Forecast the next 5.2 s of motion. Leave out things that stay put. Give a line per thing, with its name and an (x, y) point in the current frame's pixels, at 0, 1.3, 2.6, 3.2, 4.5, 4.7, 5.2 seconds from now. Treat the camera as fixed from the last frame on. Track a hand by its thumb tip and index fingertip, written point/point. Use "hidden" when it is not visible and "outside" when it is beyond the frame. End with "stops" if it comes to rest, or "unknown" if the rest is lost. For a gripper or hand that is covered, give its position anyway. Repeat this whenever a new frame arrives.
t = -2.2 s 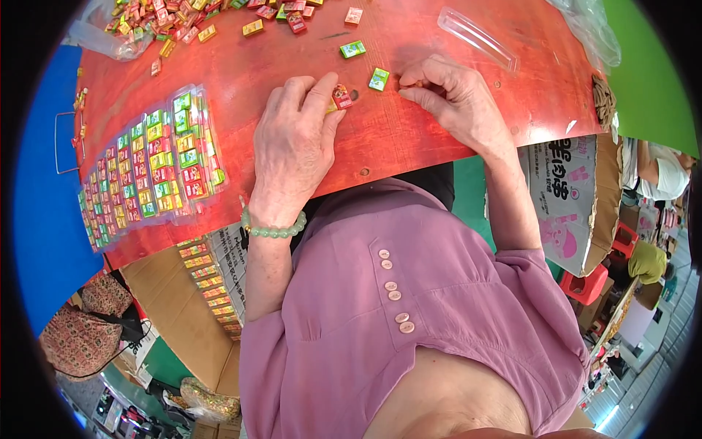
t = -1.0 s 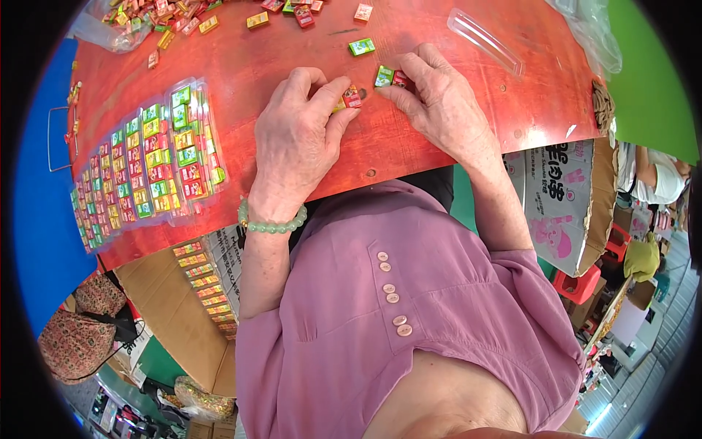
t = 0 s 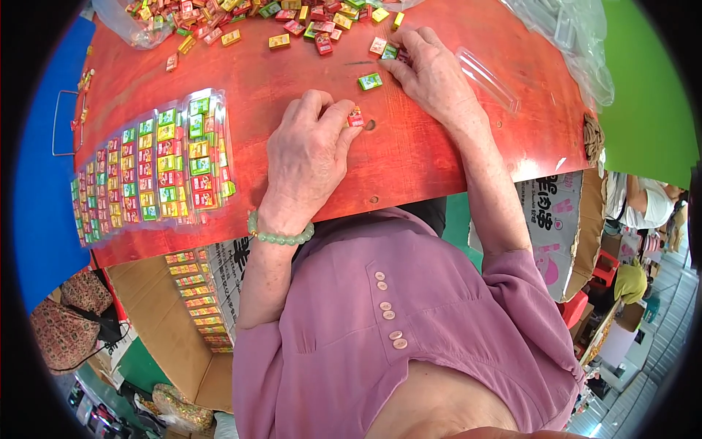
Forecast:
clear plastic tray: (488, 79) (488, 79) (488, 79) (487, 78) (426, 111) (379, 112) (212, 149)
row of red and yellow candy boxes: hidden (342, 118) (463, 81) (475, 66) hidden hidden (214, 182)
red candy box: (404, 55) hidden hidden hidden (457, 106) (412, 98) (219, 99)
green candy box: (389, 53) (393, 99) hidden (498, 93) (447, 107) (400, 102) (221, 114)
pink candy box: (377, 46) (380, 100) (490, 96) (497, 86) (436, 108) (388, 109) (216, 133)
green candy box: (370, 81) (364, 96) (476, 90) (487, 80) (424, 109) (376, 113) (214, 152)
right hand: (385, 60)/(393, 41) (380, 111)/(373, 83) (476, 103)/(483, 81) (487, 92)/(495, 77) (461, 111)/(459, 85) (419, 102)/(414, 73) (235, 89)/(227, 71)

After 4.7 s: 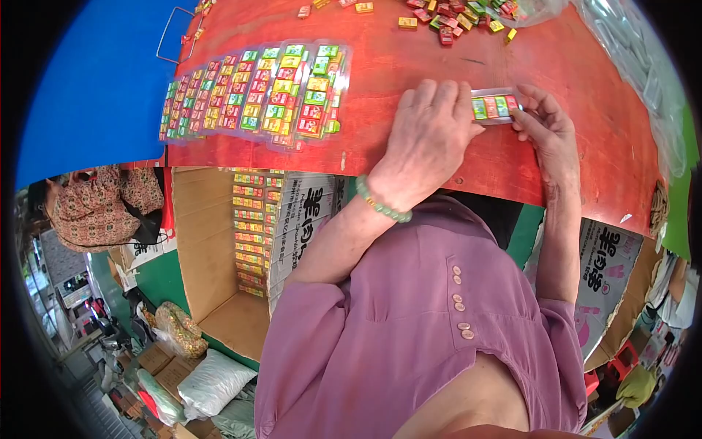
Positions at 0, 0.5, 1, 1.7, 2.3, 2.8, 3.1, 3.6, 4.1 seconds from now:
clear plastic tray: (483, 108) (334, 85) (344, 99) (409, 132) stops
row of red and yellow candy boxes: hidden (324, 114) (353, 129) (394, 153) stops
red candy box: (512, 104) (351, 48) (356, 61) (403, 84) (431, 100) stops
green candy box: (501, 106) (346, 62) (353, 78) (425, 110) stops
pink candy box: (490, 108) (339, 75) (346, 92) (417, 120) stops
green candy box: (479, 109) (332, 89) (342, 108) (410, 131) stops
clear tray of colorful candy boxes: (318, 90) (318, 90) (318, 90) (318, 90) (322, 83) (325, 80) (330, 82) stops
red candy box: hidden hidden hidden hidden hidden hidden (425, 26) (391, 23) hidden
left hand: (475, 128)/(466, 90) (340, 120)/(309, 82) (358, 137)/(325, 94) (360, 140)/(338, 111) (357, 127)/(340, 90) (358, 120)/(347, 83) (342, 121)/(353, 88) (342, 119)/(342, 86) (343, 119)/(343, 84)
right hand: (517, 113)/(518, 87) (364, 47)/(359, 32) (369, 63)/(360, 49) (372, 66)/(360, 55) (405, 41)/(404, 30) (421, 31)/(418, 16) (425, 32)/(423, 17) (398, 7)/(381, 8) (347, 50)/(357, 57)

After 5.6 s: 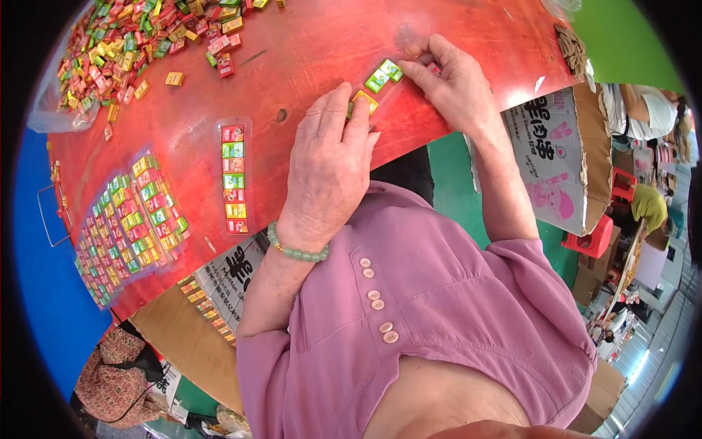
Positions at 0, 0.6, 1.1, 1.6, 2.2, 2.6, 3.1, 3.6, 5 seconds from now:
red candy box: (433, 68) hidden hidden (394, 84) (400, 84) (407, 76) (390, 85) (394, 84) (385, 85)
left hand: (375, 138)/(362, 99) (370, 131)/(362, 97) (373, 132)/(361, 99) (374, 131)/(362, 98) (374, 131)/(363, 98) (372, 132)/(363, 99) (373, 131)/(361, 98) (373, 131)/(362, 99) (368, 132)/(346, 86)
right hand: (405, 64)/(407, 60) (391, 84)/(380, 67) (387, 93)/(390, 80) (388, 96)/(390, 82) (391, 97)/(391, 84) (388, 80)/(389, 78) (391, 77)/(386, 70) (397, 75)/(386, 72) (405, 67)/(407, 48)

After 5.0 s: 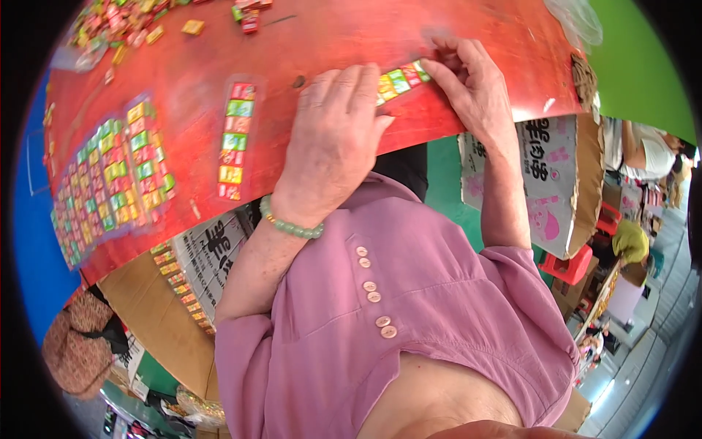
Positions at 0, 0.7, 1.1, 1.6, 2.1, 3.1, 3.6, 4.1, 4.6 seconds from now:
clear plastic tray: (235, 140) (235, 140) (224, 140) (155, 163) (145, 154) hidden hidden hidden hidden
clear tray of colorful candy boxes: (380, 90) (261, 126) (249, 132) (177, 146) (159, 143) (150, 134) (146, 145) (141, 158) (141, 158)
red candy box: (410, 75) (273, 97) (257, 102) (178, 108) (152, 116) hidden hidden hidden hidden
green candy box: (398, 81) (264, 114) (253, 117) (177, 127) (154, 132) hidden hidden hidden hidden
left hand: (385, 117)/(376, 66) (276, 158)/(235, 121) (260, 160)/(223, 127) (195, 158)/(148, 138) (180, 165)/(141, 147) (178, 162)/(137, 149) (207, 149)/(165, 116) (372, 85)/(371, 39) (425, 57)/(430, 23)
right hand: (432, 63)/(437, 45) (286, 65)/(276, 49) (256, 82)/(255, 60) (174, 87)/(171, 74) (145, 100)/(155, 90) (118, 111)/(131, 94) (185, 52)/(196, 32) outside outside

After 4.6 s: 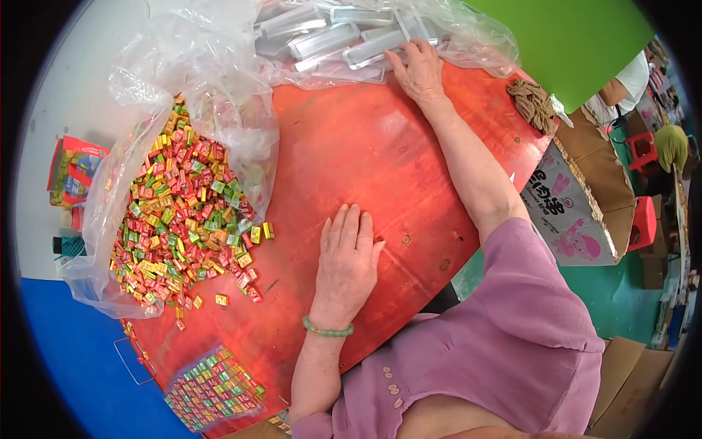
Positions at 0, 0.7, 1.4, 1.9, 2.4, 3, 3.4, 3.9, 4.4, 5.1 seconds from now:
clear plastic tray: hidden (296, 192) (316, 195) (329, 140) (325, 106) stops
clear plastic tray: hidden (296, 193) (316, 194) (314, 198) (312, 196) (325, 201) (336, 207) (328, 164) (327, 130) (334, 127)
clear plastic tray: hidden (295, 197) (314, 200) (311, 202) (308, 199) (322, 205) (326, 216) (300, 208) (311, 207) (305, 206)
left hand: (376, 245)/(363, 216) (314, 214)/(311, 189) (338, 207)/(335, 187) (324, 206)/(322, 189) (338, 209)/(325, 186) (359, 228)/(351, 195) (342, 214)/(341, 189) (314, 200)/(317, 191) (317, 202)/(321, 190) (319, 206)/(322, 187)
right hand: (383, 56)/(398, 42) (337, 190)/(332, 182) (352, 222)/(346, 220) (358, 140)/(353, 136) (338, 177)/(336, 165) (346, 219)/(343, 220) (348, 219)/(347, 217) (349, 168)/(345, 158) (338, 141)/(340, 131) (343, 207)/(345, 190)

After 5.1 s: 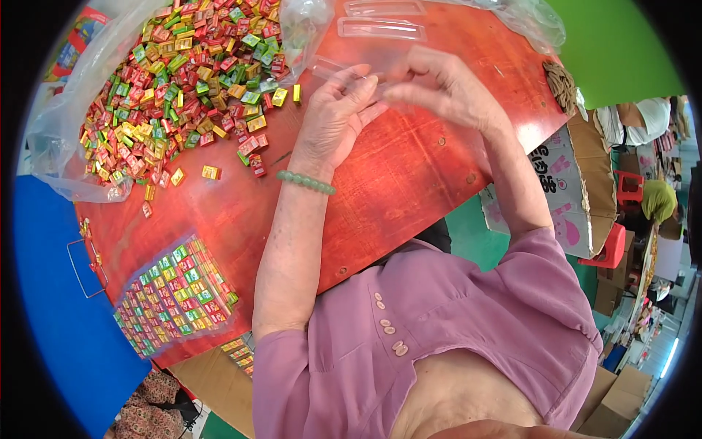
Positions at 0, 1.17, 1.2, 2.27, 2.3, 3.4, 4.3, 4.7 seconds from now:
clear plastic tray: (349, 80) (382, 51) (381, 57) (397, 52) (397, 52) (404, 49) stops
stack of clear plastic trays: outside outside outside outside outside (374, 73) (409, 111) (393, 101)
clear plastic tray: hidden hidden hidden hidden hidden hidden (398, 103) (420, 70)
left hand: (367, 83)/(370, 70) (357, 75)/(365, 77) (356, 76)/(365, 77) (368, 49)/(338, 27) (369, 49)/(338, 28) (379, 81)/(377, 70) (405, 116)/(404, 97) (389, 101)/(388, 88)
right hand: (394, 90)/(397, 77) (421, 60)/(420, 56) (419, 63)/(417, 58) (472, 3)/(485, 0) (470, 3)/outside (397, 113)/(397, 107) (414, 131)/(411, 134) (441, 92)/(440, 91)

